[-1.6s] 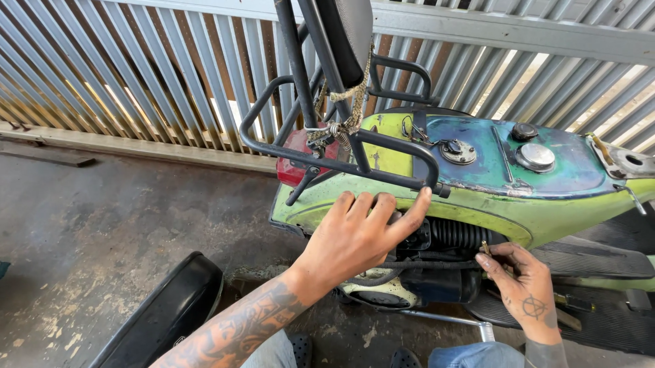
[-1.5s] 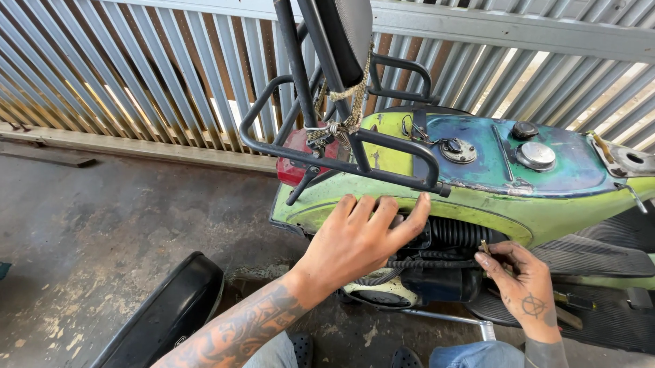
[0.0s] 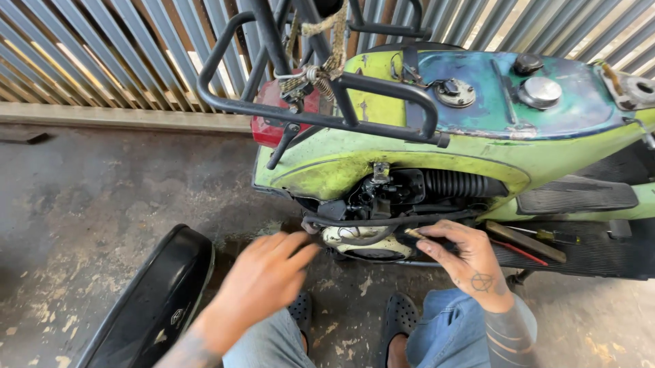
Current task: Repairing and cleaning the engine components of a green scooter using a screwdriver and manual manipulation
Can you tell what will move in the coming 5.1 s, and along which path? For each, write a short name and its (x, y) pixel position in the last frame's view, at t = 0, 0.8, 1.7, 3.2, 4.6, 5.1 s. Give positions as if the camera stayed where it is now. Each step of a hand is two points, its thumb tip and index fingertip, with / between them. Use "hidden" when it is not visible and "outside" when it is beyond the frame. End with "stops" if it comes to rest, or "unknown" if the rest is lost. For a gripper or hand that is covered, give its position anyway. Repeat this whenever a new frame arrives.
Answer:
small brass carburetor jet tube: (414, 234) (397, 249) (405, 248) (405, 251) (406, 257) (408, 258)
left hand: (292, 268)/(311, 246) (379, 258)/(381, 247) (383, 259)/(384, 252) (384, 260)/(367, 236) (386, 261)/(378, 245) (390, 263)/(386, 255)
right hand: (424, 246)/(420, 237) (408, 259)/(413, 253) (419, 259)/(427, 249) (420, 261)/(431, 250) (425, 265)/(431, 255) (427, 263)/(430, 256)

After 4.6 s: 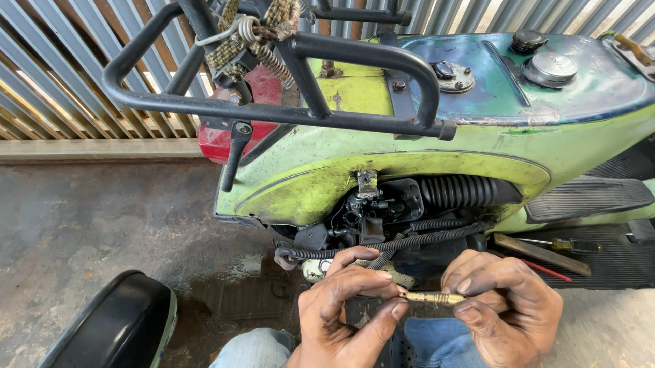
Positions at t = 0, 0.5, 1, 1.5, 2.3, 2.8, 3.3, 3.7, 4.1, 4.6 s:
small brass carburetor jet tube: (432, 297) (436, 298) (435, 300) (438, 303) (424, 302) (400, 266) (390, 277) (459, 221) (443, 212) (424, 209)
left hand: (401, 306)/(386, 283) (407, 310)/(400, 298) (408, 315)/(407, 302) (410, 318)/(410, 303) (406, 309)/(402, 292) (383, 281)/(383, 260) (367, 289)/(371, 278) (316, 250)/(318, 244) (274, 227)/(277, 220) (272, 221)/(270, 203)
right hand: (465, 309)/(470, 290) (468, 305)/(469, 291) (472, 301)/(465, 293) (474, 300)/(467, 301) (431, 318)/(453, 311) (412, 270)/(425, 260) (401, 281)/(412, 272) (478, 223)/(487, 214) (459, 211)/(466, 203) (440, 213)/(446, 202)

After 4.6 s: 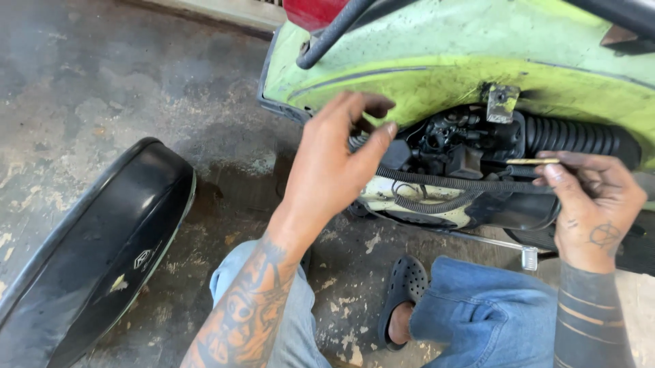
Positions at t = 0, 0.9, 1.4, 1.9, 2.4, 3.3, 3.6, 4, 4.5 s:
small brass carburetor jet tube: (532, 162) (461, 125) (452, 131) hidden hidden hidden hidden hidden hidden
yellow and black screwdriver: (618, 230) (618, 230) (618, 230) hidden hidden (618, 225) outside outside (580, 95)
left hand: (390, 131)/(389, 108) (394, 196)/(377, 157) (396, 197)/(377, 157) (395, 195)/(375, 155) (463, 195)/(467, 154) (523, 221)/(542, 199) (518, 189)/(538, 168) (623, 127)/outside (507, 129)/(538, 68)
right hand: (553, 170)/(568, 160) (476, 132)/(474, 120) (467, 138)/(464, 134) (485, 138)/(461, 129) (649, 189)/(649, 167) (635, 238)/(642, 221) outside (567, 329)/(577, 318) (591, 114)/(638, 35)

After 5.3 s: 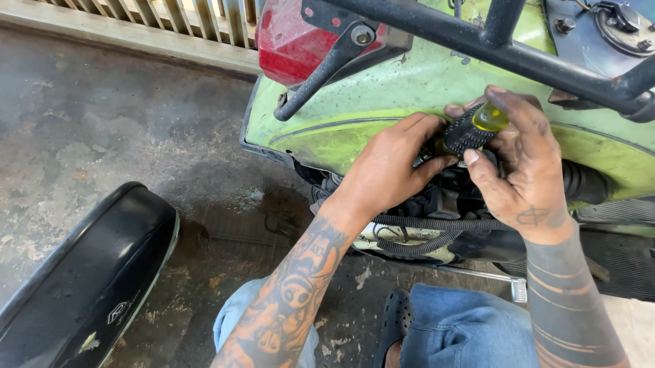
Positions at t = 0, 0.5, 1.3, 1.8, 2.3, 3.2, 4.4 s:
yellow and black screwdriver: (466, 133) (456, 133) (452, 134) (454, 132) (469, 128) (469, 126) (452, 128)
left hand: (440, 165)/(438, 137) (434, 165)/(436, 131) (436, 167)/(437, 133) (438, 167)/(439, 130) (440, 164)/(446, 129) (444, 165)/(443, 109) (444, 159)/(449, 109)
right hand: (469, 152)/(490, 92) (463, 156)/(464, 95) (463, 153)/(478, 97) (465, 155)/(477, 99) (457, 154)/(483, 92) (443, 134)/(470, 86) (437, 136)/(452, 80)

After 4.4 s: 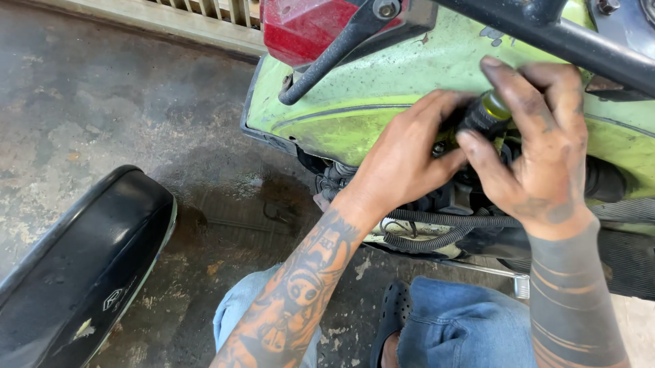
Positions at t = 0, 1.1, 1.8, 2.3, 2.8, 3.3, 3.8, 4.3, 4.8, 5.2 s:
left hand: (464, 153)/(474, 99) (466, 152)/(470, 85) (464, 153)/(471, 106) (461, 141)/(474, 100) (460, 149)/(478, 103) (457, 148)/(473, 106) (461, 149)/(465, 114) (464, 142)/(463, 109) (445, 155)/(469, 101) (453, 153)/(463, 103)
right hand: (460, 127)/(481, 66) (480, 123)/(496, 72) (460, 121)/(490, 82) (464, 114)/(486, 76) (462, 122)/(488, 72) (463, 118)/(487, 79) (469, 130)/(480, 80) (469, 123)/(472, 78) (454, 131)/(499, 76) (453, 125)/(480, 80)

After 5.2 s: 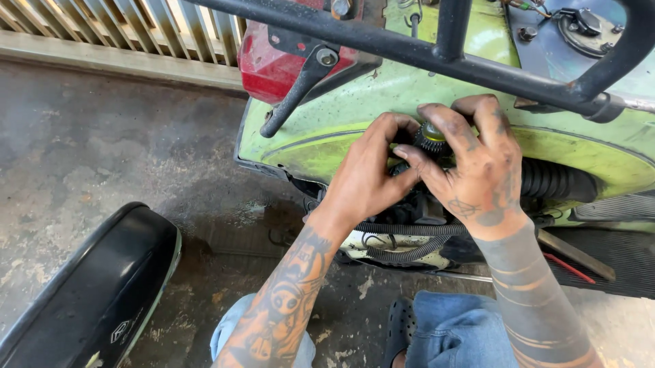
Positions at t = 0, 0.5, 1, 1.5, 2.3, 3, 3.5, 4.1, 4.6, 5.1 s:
yellow and black screwdriver: (431, 141) (437, 131) (440, 130) (447, 130) (446, 132) (437, 134) (433, 138) (434, 142) (453, 157) outside
left hand: (413, 169)/(414, 124) (424, 165)/(418, 122) (424, 162)/(420, 124) (431, 159)/(419, 131) (433, 158)/(425, 126) (427, 162)/(417, 129) (426, 165)/(417, 129) (425, 169)/(419, 132) (428, 178)/(430, 120) (404, 211)/(413, 177)
right hand: (405, 144)/(422, 105) (434, 145)/(431, 93) (435, 142)/(436, 93) (447, 148)/(437, 97) (442, 153)/(440, 95) (430, 153)/(436, 103) (425, 152)/(438, 106) (422, 150)/(445, 111) (436, 173)/(461, 129) outside

